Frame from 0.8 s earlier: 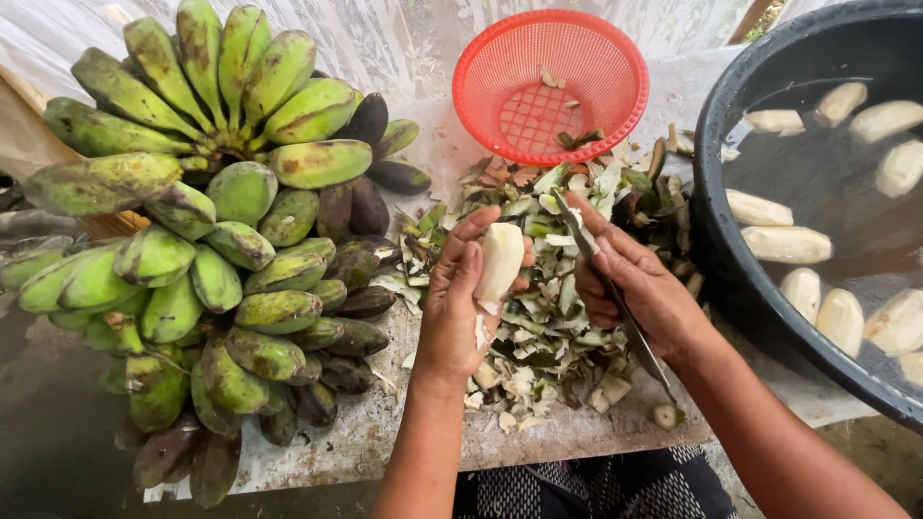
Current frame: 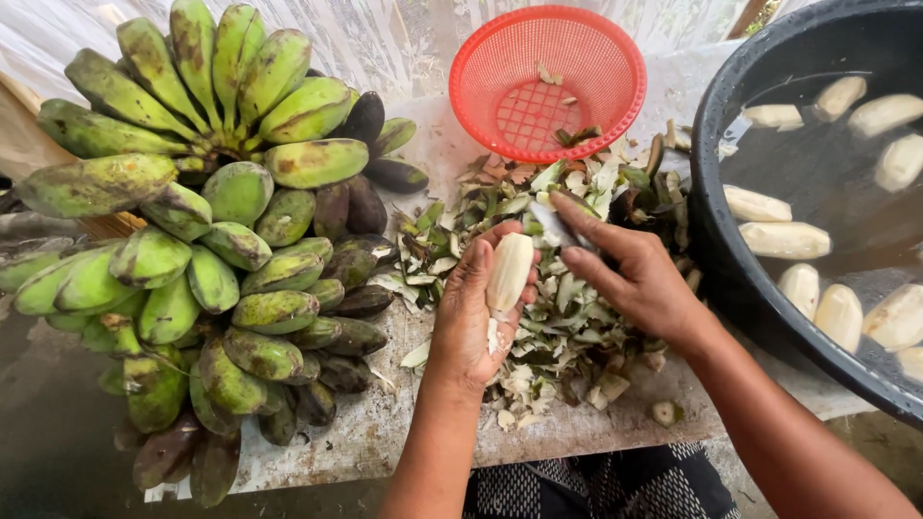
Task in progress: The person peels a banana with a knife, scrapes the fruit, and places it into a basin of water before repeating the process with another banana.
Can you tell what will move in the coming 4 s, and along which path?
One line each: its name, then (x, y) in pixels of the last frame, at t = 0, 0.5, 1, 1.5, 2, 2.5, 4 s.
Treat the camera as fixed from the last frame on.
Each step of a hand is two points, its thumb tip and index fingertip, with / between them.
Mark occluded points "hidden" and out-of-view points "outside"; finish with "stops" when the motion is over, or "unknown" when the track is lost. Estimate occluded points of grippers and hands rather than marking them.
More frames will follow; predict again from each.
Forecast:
metal knife: (577, 242) (551, 297) (562, 280) (594, 292) (572, 265) (581, 279) (573, 267)
left hand: (476, 248)/(511, 231) (484, 250)/(506, 230) (485, 255)/(504, 237) (468, 241)/(505, 220) (482, 252)/(504, 229) (504, 266)/(511, 238) (496, 265)/(516, 236)
right hand: (558, 265)/(549, 201) (540, 324)/(528, 232) (544, 305)/(527, 239) (563, 295)/(543, 231) (553, 290)/(543, 215) (571, 290)/(545, 226) (554, 288)/(546, 204)

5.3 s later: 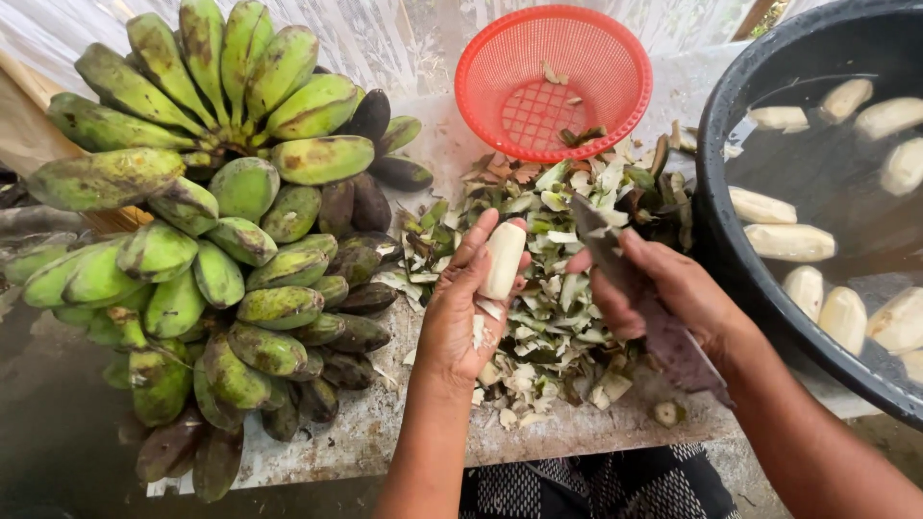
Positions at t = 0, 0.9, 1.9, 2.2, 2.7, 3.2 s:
peeled banana: (502, 261) (511, 263) (521, 259) (546, 265) (546, 258) (771, 184)
metal knife: (643, 298) (539, 284) (536, 315) (628, 305) (631, 288) (851, 145)
left hand: (481, 252)/(494, 214) (487, 242)/(510, 221) (501, 246)/(511, 211) (564, 270)/(548, 228) (575, 264)/(510, 193) (537, 277)/(544, 275)
right hand: (594, 266)/(574, 269) (545, 290)/(557, 291) (541, 317)/(562, 319) (586, 260)/(584, 267) (572, 258)/(561, 230) (786, 200)/(791, 167)

